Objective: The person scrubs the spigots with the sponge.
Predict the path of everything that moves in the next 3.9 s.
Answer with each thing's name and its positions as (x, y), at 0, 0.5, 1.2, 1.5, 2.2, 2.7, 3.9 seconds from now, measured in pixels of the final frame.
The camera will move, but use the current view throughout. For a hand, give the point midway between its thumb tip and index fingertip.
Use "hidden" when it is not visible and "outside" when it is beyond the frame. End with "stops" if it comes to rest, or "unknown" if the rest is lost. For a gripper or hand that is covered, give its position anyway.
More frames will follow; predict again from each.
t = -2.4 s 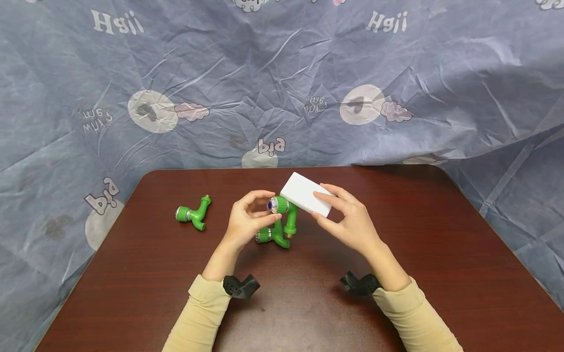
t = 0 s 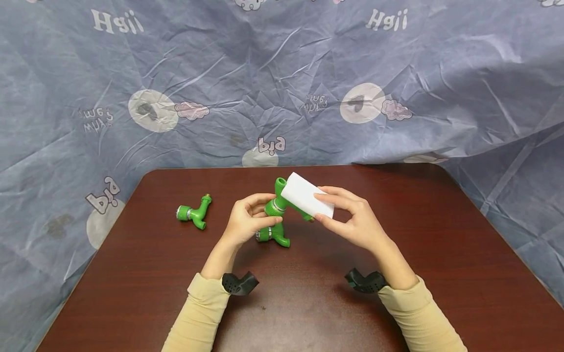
white sponge: (308, 196) (311, 192) (309, 190) (316, 188) (307, 196) (298, 203) (309, 194)
green spigot: (280, 200) (277, 195) (275, 190) (273, 186) (275, 188) (267, 191) (268, 198)
left hand: (284, 209) (280, 207) (280, 203) (276, 198) (270, 192) (269, 191) (276, 193)
right hand: (324, 209) (327, 204) (326, 203) (330, 201) (321, 208) (312, 215) (324, 206)

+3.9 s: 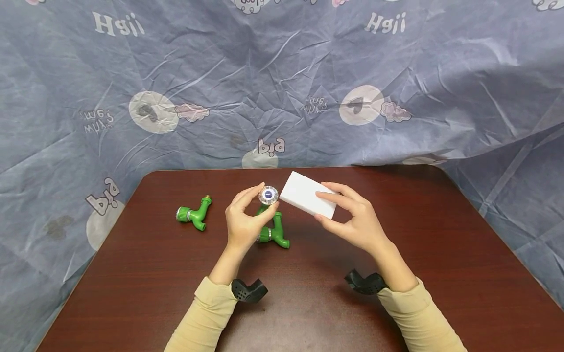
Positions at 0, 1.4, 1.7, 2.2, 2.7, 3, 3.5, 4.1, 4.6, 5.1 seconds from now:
green spigot: (268, 199) (276, 203) (278, 203) (282, 200) (283, 200) (283, 204) (284, 209) (282, 209) (297, 203) (297, 205)
left hand: (276, 194) (284, 202) (283, 203) (281, 204) (283, 204) (285, 206) stops

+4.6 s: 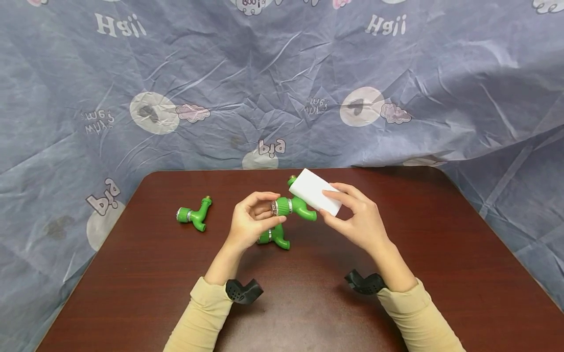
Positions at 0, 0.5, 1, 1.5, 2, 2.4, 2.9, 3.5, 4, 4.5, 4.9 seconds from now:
white sponge: (316, 193) (315, 194) (312, 203) (324, 186) (312, 198) (310, 197) (306, 207) (322, 188) stops
green spigot: (298, 204) (298, 206) (288, 207) (303, 209) (293, 207) (293, 208) (282, 203) (269, 194) (253, 202) (249, 208) (248, 210)
left hand: (287, 209) (288, 209) (290, 210) (291, 213) (284, 206) (286, 207) (283, 205) (258, 197) (243, 201) (239, 205) (238, 208)
right hand: (329, 204) (330, 207) (328, 213) (339, 199) (329, 209) (327, 208) (322, 217) (339, 200) stops

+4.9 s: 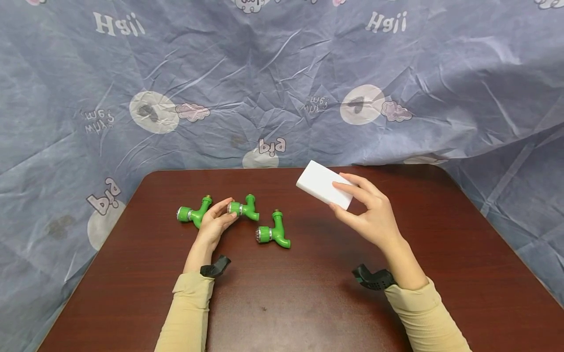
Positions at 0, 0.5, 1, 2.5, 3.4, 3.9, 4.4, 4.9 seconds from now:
white sponge: (324, 186) (324, 185) (324, 186) (324, 186) (315, 192) (303, 203) (310, 196) (307, 198)
green spigot: (278, 234) (278, 234) (278, 234) (277, 233) (286, 213) (292, 215) (298, 212) (299, 214)
left hand: (239, 207) (232, 204) (231, 196) (269, 233) (276, 214) (285, 210) stops
right hand: (340, 198) (340, 197) (340, 197) (341, 197) (331, 203) (318, 214) (324, 207) (321, 211)

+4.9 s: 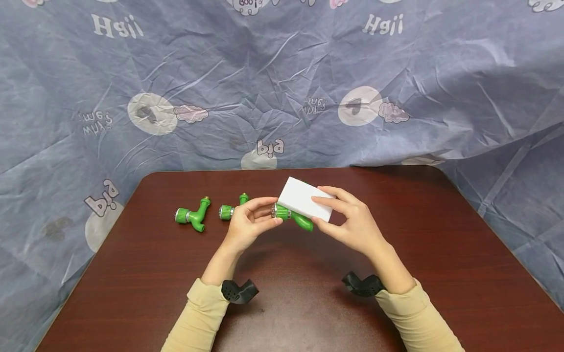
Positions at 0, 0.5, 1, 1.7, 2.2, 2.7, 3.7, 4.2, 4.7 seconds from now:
white sponge: (305, 199) (305, 207) (306, 203) (321, 186) (319, 189) (319, 193) stops
green spigot: (296, 215) (281, 206) (282, 207) (297, 209) (292, 205) (286, 202) (282, 206) (276, 205) (276, 201)
left hand: (285, 211) (279, 207) (279, 207) (284, 210) (279, 206) (274, 202) (272, 211) (266, 206) (261, 203)
right hand: (319, 212) (320, 217) (321, 214) (335, 197) (333, 201) stops

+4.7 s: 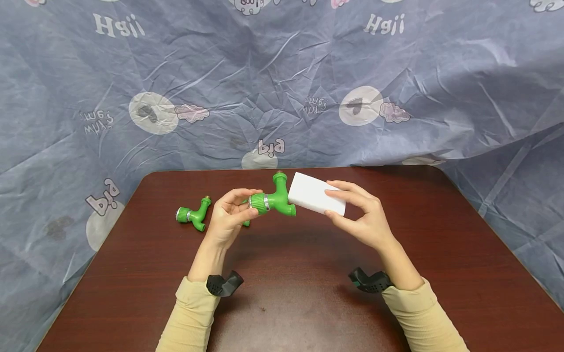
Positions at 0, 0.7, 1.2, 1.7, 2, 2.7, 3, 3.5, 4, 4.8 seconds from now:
white sponge: (316, 195) (313, 197) (312, 196) (312, 190) (308, 195) (311, 192) (314, 194) (313, 195) (320, 190) (304, 203)
green spigot: (278, 199) (275, 198) (275, 202) (285, 212) (283, 210) (290, 213) (292, 212) (290, 209) (285, 200) (269, 195)
left hand: (262, 202) (270, 210) (277, 212) (287, 218) (286, 217) (290, 217) (288, 216) (284, 210) (278, 204) (270, 195)
right hand: (334, 204) (329, 209) (331, 207) (327, 203) (326, 207) (329, 205) (332, 205) (332, 206) (339, 202) (320, 214)

